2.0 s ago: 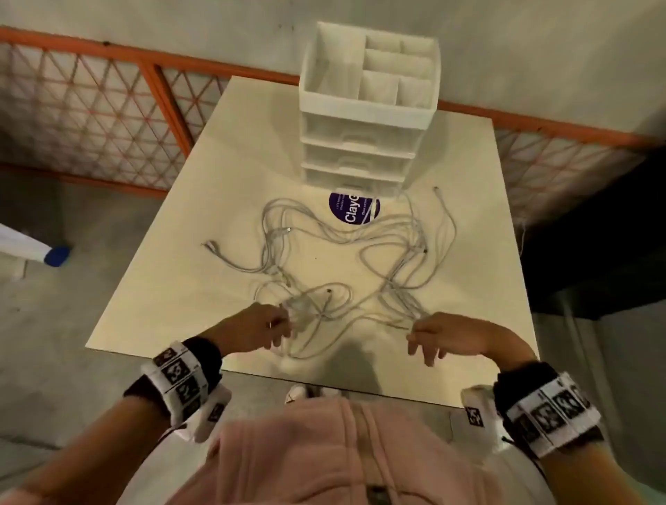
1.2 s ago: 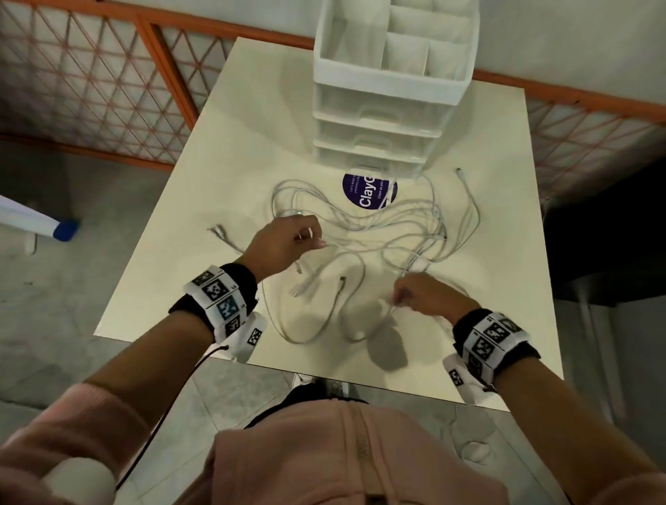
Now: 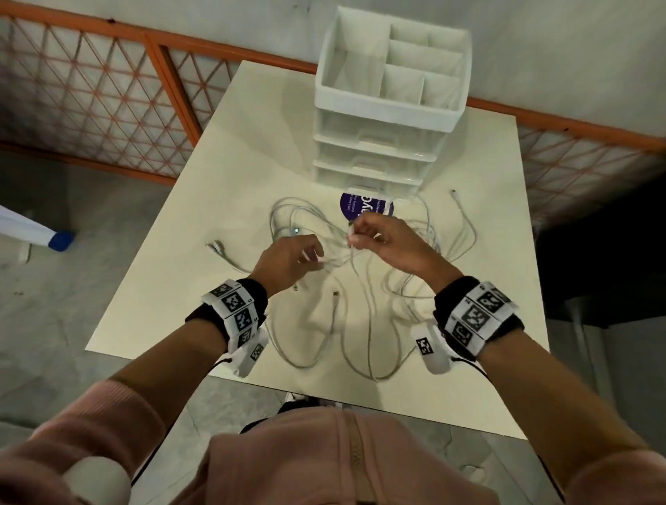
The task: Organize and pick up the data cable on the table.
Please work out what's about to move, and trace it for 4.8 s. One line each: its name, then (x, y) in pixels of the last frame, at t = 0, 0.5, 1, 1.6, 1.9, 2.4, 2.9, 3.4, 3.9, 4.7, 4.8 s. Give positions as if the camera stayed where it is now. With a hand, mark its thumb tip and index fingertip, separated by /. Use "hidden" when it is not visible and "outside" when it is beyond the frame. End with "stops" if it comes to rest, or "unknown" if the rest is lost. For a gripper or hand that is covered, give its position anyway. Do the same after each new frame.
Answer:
bunch of white data cables: (346, 255) (351, 242) (379, 251) (372, 241) (373, 242) (351, 247) (338, 251) (371, 250) (358, 246) (386, 246) (382, 272)
left hand: (324, 267)/(321, 257) (344, 166)/(352, 188) (326, 192)/(327, 209) (282, 145)/(291, 158) (290, 193)/(293, 197) (309, 222)/(318, 224) (307, 221)/(308, 241) (368, 227)/(367, 243) (317, 141)/(316, 171) (332, 248)/(327, 257) (319, 271)/(313, 279)
right hand: (349, 239)/(351, 238) (334, 258)/(328, 256) (443, 249)/(440, 265) (462, 249)/(469, 269) (523, 196)/(513, 218) (377, 300)/(371, 299) (345, 308)/(345, 304) (396, 205)/(424, 183) (384, 266)/(405, 277) (461, 247)/(486, 286) (455, 275)/(480, 305)

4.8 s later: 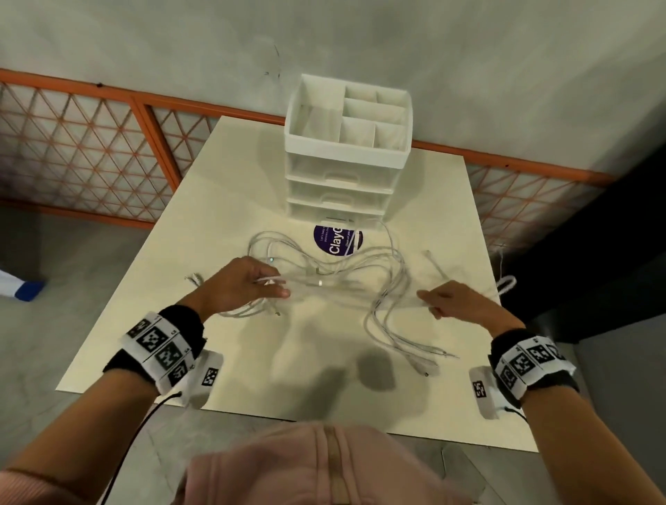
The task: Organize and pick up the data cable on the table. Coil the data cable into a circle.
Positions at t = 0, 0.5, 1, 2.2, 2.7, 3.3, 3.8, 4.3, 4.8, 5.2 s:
bunch of white data cables: (349, 292) (290, 339) (280, 342) (318, 270) (354, 254) (342, 249) (355, 245) (347, 233) (337, 234) (339, 236)
left hand: (290, 294)/(285, 299) (256, 307)/(253, 325) (241, 288)/(243, 294) (259, 186)/(249, 210) (313, 220)/(314, 234) (283, 213)/(282, 202) (334, 208)/(333, 219) (280, 182)/(277, 201) (253, 187)/(254, 205) (235, 185)/(239, 200)
right hand: (416, 291)/(439, 317) (330, 305)/(331, 304) (302, 285)/(297, 281) (351, 289)/(370, 295) (355, 245)/(367, 251) (392, 204)/(399, 230) (378, 237)/(383, 248) (425, 238)/(421, 254) (434, 243)/(426, 251) (432, 258)/(437, 255)

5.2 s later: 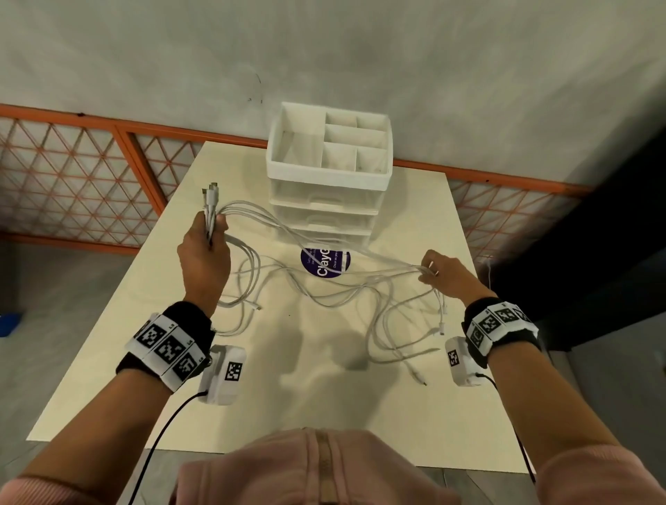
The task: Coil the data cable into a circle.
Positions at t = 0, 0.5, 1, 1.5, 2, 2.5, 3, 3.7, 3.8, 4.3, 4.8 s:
bunch of white data cables: (325, 260) (341, 286) (343, 293) (311, 309) (308, 319) (337, 320) (345, 310) (320, 283) (322, 280) (342, 281) (357, 235)
left hand: (216, 214)/(221, 228) (307, 257)/(293, 228) (326, 255)/(318, 259) (327, 323)/(315, 326) (336, 342)/(322, 344) (353, 287)/(355, 301) (349, 260)/(357, 281) (264, 185)/(268, 218) (283, 202)/(264, 233) (324, 234)/(311, 255) (305, 188)/(304, 213)
right hand: (419, 277)/(425, 274) (379, 269)/(384, 278) (381, 264)/(384, 287) (407, 319)/(408, 317) (394, 370)/(402, 361) (389, 292)/(377, 285) (348, 251)/(363, 244) (337, 294)/(356, 307) (345, 287)/(359, 300) (337, 253)/(342, 262) (348, 265)/(354, 270)

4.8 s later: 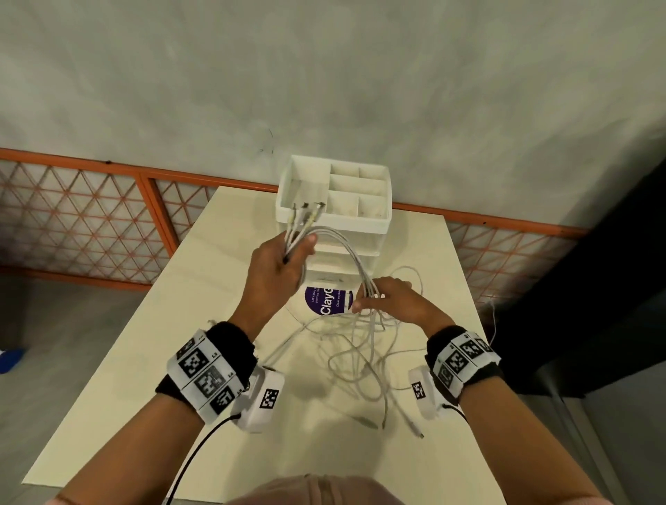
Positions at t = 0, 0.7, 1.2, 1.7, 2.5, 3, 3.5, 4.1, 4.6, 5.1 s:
bunch of white data cables: (359, 276) (357, 315) (351, 293) (342, 279) (321, 284) (350, 273) (342, 257) (374, 307) (354, 290) (355, 283)
left hand: (311, 234)/(310, 256) (346, 279)/(349, 276) (335, 255)/(328, 253) (329, 248)/(325, 242) (292, 212)/(275, 199) (335, 201)/(326, 190) (256, 212)/(249, 217) (363, 271)/(373, 270) (327, 240)/(329, 246) (346, 234)/(338, 233)
right hand: (350, 304)/(356, 309) (344, 287)/(345, 300) (376, 283)/(378, 267) (353, 285)/(358, 291) (414, 348)/(408, 353) (334, 253)/(336, 263) (376, 284)/(382, 297) (361, 263)/(366, 283) (432, 244)/(422, 252) (404, 259)/(430, 242)

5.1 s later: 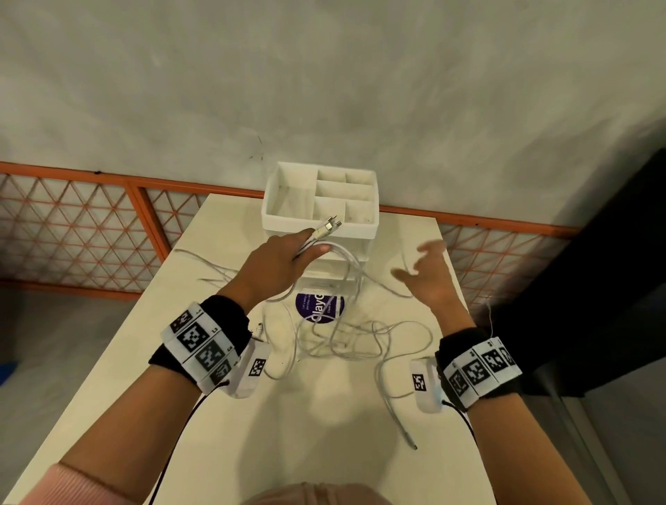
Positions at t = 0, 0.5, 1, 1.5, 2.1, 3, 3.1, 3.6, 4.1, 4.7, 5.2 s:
bunch of white data cables: (338, 292) (337, 267) (330, 265) (327, 251) (324, 331) (290, 444) (271, 441) (249, 432) (285, 437) (334, 434) (330, 446)
left hand: (327, 242)/(321, 242) (293, 228)/(283, 222) (282, 230)/(268, 222) (269, 236)/(252, 240) (264, 330)/(256, 328) (265, 419)/(258, 399) (262, 384)/(248, 387) (226, 340)/(207, 357) (238, 288)/(245, 304) (293, 282)/(288, 290) (306, 294)/(312, 302)
right hand: (390, 265)/(416, 248) (357, 315)/(367, 328) (370, 330)/(375, 337) (380, 291)/(384, 308) (396, 312)/(398, 331) (344, 377)/(356, 378) (312, 367)/(322, 371) (269, 356)/(266, 344) (258, 323)/(262, 332) (343, 316)/(342, 336) (320, 287)/(321, 317)

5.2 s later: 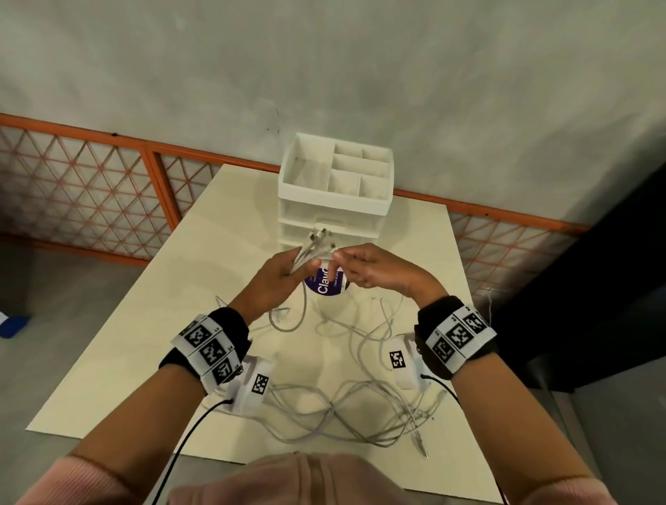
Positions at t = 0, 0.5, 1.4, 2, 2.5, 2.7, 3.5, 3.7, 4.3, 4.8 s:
bunch of white data cables: (333, 396) (329, 385) (315, 382) (273, 390) (308, 385) (320, 380) (330, 385) (333, 383) stops
left hand: (319, 257)/(325, 264) (250, 241)/(241, 240) (276, 281)/(256, 297) (262, 275)/(251, 296) (288, 255)/(295, 269) (312, 250)/(320, 265) (335, 255)/(349, 261) (340, 254)/(351, 266) (347, 254)/(359, 268) (354, 266)/(364, 263)
right hand: (334, 250)/(332, 279) (379, 250)/(376, 266) (372, 351)/(369, 346) (278, 330)/(274, 323) (298, 259)/(303, 249) (319, 236)/(327, 226) (343, 230)/(338, 231) (341, 229)/(338, 230) (344, 224)/(337, 229) (337, 230)/(329, 229)

